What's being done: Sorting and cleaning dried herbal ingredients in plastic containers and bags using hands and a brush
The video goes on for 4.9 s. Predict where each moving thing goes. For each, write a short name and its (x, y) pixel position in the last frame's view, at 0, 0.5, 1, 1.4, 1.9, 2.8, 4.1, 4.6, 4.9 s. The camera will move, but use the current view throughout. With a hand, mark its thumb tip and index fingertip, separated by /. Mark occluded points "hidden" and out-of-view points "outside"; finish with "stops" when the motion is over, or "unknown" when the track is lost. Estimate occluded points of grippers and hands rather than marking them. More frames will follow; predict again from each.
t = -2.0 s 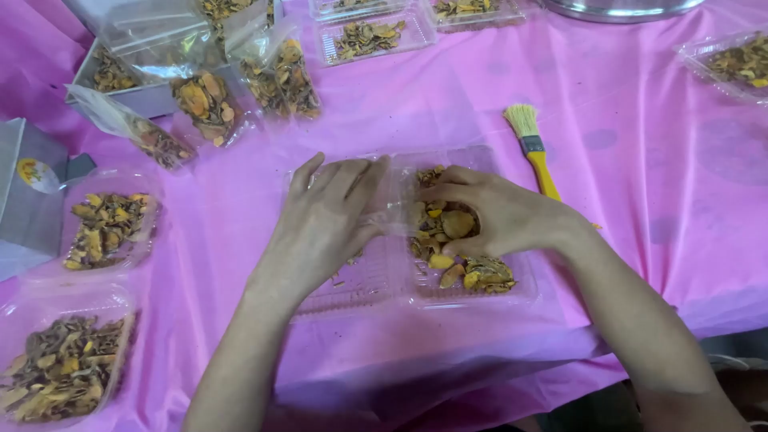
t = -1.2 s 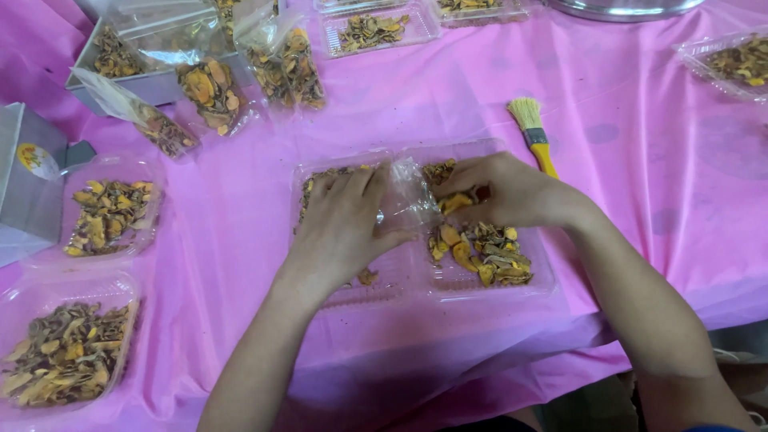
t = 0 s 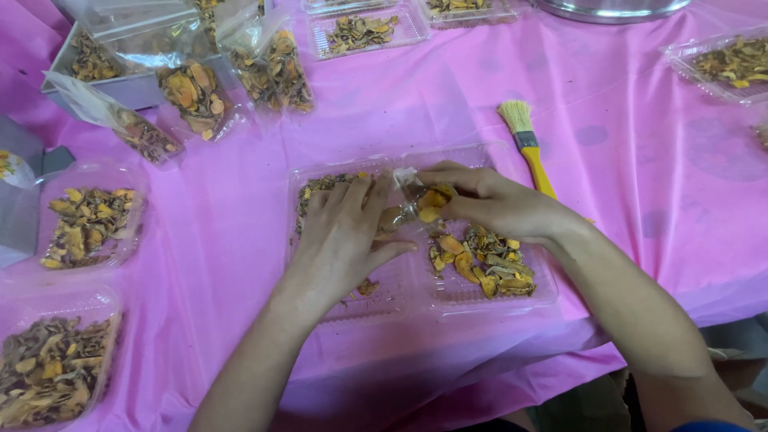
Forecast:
handful of dried yellow slices: (434, 200) (422, 203) (403, 212) (384, 213) (380, 218) hidden hidden hidden hidden
left hand: (414, 247)/(387, 176) (420, 250)/(390, 178) (423, 237)/(384, 159) (412, 235)/(376, 159) (406, 241)/(374, 164) (411, 250)/(381, 174) (423, 242)/(382, 162) (417, 247)/(382, 163) (420, 250)/(387, 168)
right hand: (442, 207)/(412, 179) (429, 195)/(437, 185) (457, 172)/(427, 190) (465, 171)/(447, 154) (449, 267)/(425, 170) (445, 223)/(433, 216) (468, 183)/(436, 181) (458, 213)/(405, 194) (451, 230)/(397, 218)

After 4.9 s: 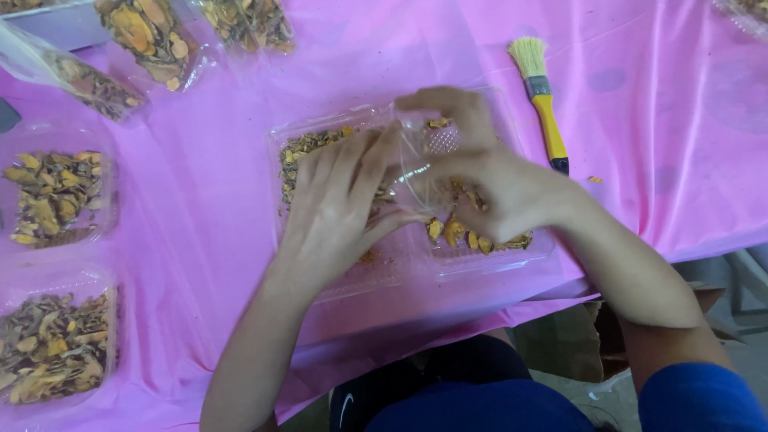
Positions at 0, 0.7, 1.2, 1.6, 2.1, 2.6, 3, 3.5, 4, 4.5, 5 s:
handful of dried yellow slices: hidden (466, 192) (452, 205) (451, 212) (476, 120) (441, 117) (419, 137) (418, 163) (407, 168) hidden hidden
left hand: (424, 221)/(390, 136) (418, 223)/(388, 138) (416, 223)/(387, 140) (417, 225)/(388, 142) (418, 218)/(377, 138) (420, 209)/(376, 133) (413, 199)/(373, 135) (418, 202)/(379, 133) (414, 206)/(373, 133) (422, 203)/(363, 123) (428, 211)/(391, 144)
right hand: (458, 202)/(402, 192) (494, 204)/(463, 176) (448, 258)/(425, 159) (438, 227)/(433, 195) (451, 131)/(448, 101) (411, 120)/(411, 82) (427, 139)/(419, 112) (436, 141)/(424, 144) (431, 163)/(411, 129) (453, 155)/(413, 138) (411, 222)/(392, 196)

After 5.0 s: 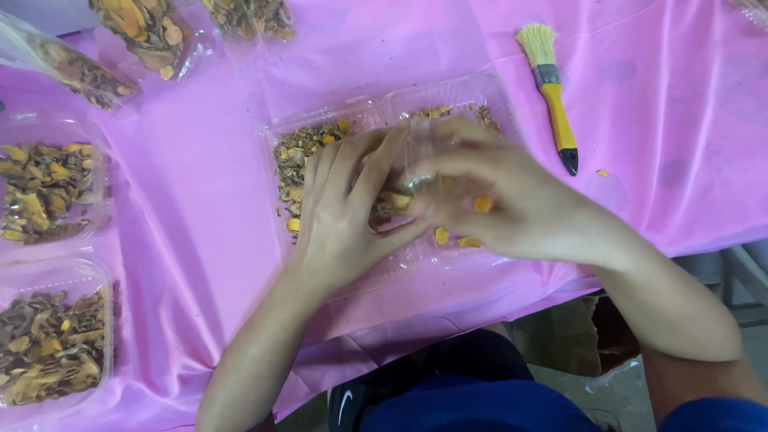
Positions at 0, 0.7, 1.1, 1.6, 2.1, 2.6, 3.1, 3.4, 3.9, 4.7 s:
clear zip bag: (406, 180) (403, 157) (393, 155) (365, 138) (367, 132) (367, 132) (372, 137) stops
left hand: (436, 205)/(399, 134) (408, 196)/(337, 100) (416, 186)/(355, 107) (388, 168)/(331, 106) (387, 166)/(322, 104) (388, 166)/(323, 104) (391, 171)/(330, 110) stops
right hand: (421, 217)/(400, 189) (472, 179)/(452, 151) (457, 191)/(424, 154) (530, 124)/(479, 127) (529, 186)/(472, 144) (524, 171)/(476, 160) (529, 206)/(477, 170) (513, 200)/(477, 186) (468, 173)/(463, 140) (437, 181)/(434, 126)

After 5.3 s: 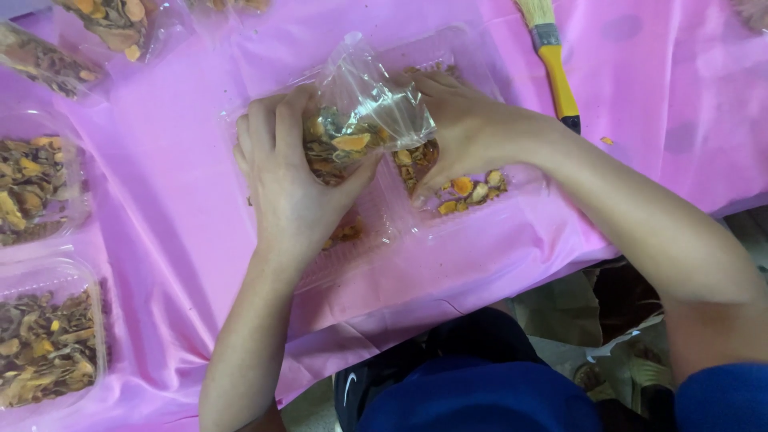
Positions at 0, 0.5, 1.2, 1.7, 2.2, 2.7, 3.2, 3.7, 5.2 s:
yellow-handled brush: (551, 50) (551, 50) (551, 50) (551, 50) (551, 50) (551, 50) (551, 50) (551, 50) (618, 163)
clump of small dried herb pieces: (415, 163) (412, 159) (407, 160) (445, 139) (419, 46) (412, 70) (389, 70) (379, 109) hidden
left hand: (378, 154)/(313, 92) (376, 153)/(311, 91) (379, 154)/(315, 95) (377, 155)/(312, 92) (381, 150)/(331, 84) (379, 154)/(333, 95) (374, 152)/(334, 106) (375, 151)/(328, 102) (375, 148)/(319, 96)
right hand: (416, 206)/(376, 106) (412, 187)/(373, 98) (404, 161)/(385, 139) (427, 156)/(441, 165) (403, 70)/(392, 69) (409, 100)/(383, 91) (401, 87)/(364, 71) (385, 90)/(357, 74) (674, 219)/(666, 174)

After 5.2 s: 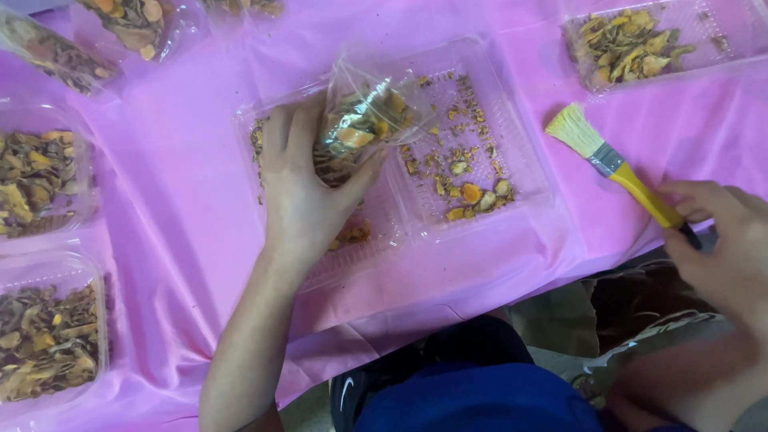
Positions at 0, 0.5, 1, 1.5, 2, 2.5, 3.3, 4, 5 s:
clear zip bag: (362, 120) (333, 105) (333, 104) (330, 104) (327, 106) (328, 107) (378, 142) (381, 148) (389, 163)
yellow-handled brush: (619, 172) (620, 166) (620, 166) (620, 166) (620, 166) (624, 158) (628, 152) (627, 142) (622, 152)
clear clamshell container of dried slices: (684, 38) (683, 28) (683, 22) (459, 16) (415, 27) (416, 10) stops
left hand: (384, 152)/(333, 100) (359, 133)/(301, 78) (353, 134)/(304, 79) (350, 136)/(301, 82) (348, 138)/(300, 80) (349, 138)/(302, 83) (386, 174)/(354, 106) (395, 179)/(365, 120) (409, 204)/(375, 102)

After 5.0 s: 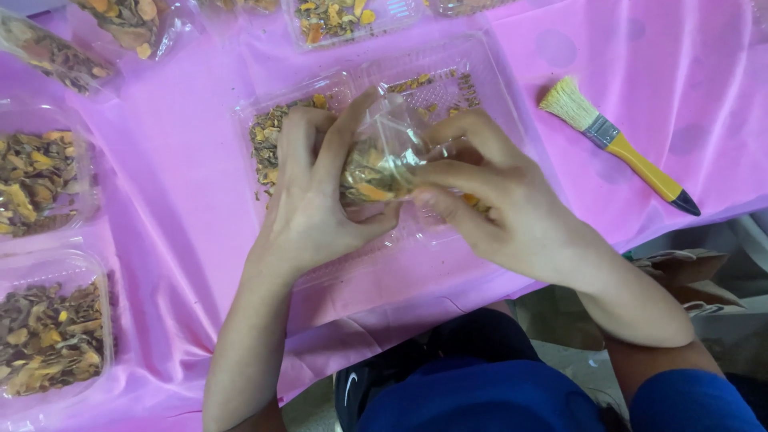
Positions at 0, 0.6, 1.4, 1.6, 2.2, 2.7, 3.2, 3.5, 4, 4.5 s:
clear zip bag: (382, 158) (389, 161) (396, 179) (383, 200) (361, 206) (348, 194) (356, 156) (340, 149) (350, 144) (344, 143)
left hand: (404, 199)/(366, 98) (406, 204)/(370, 132) (390, 193)/(374, 145) (376, 180)/(384, 158) (363, 178)/(366, 171) (367, 191)/(356, 168) (401, 211)/(317, 100) (370, 188)/(295, 97) (381, 182)/(316, 102) (377, 175)/(305, 106)
right hand: (418, 201)/(407, 176) (434, 174)/(440, 157) (450, 146)/(470, 161) (429, 169)/(442, 185) (380, 220)/(370, 199) (384, 205)/(364, 187) (440, 112)/(455, 70) (524, 198)/(497, 186) (478, 195)/(482, 193) (473, 218)/(425, 172)

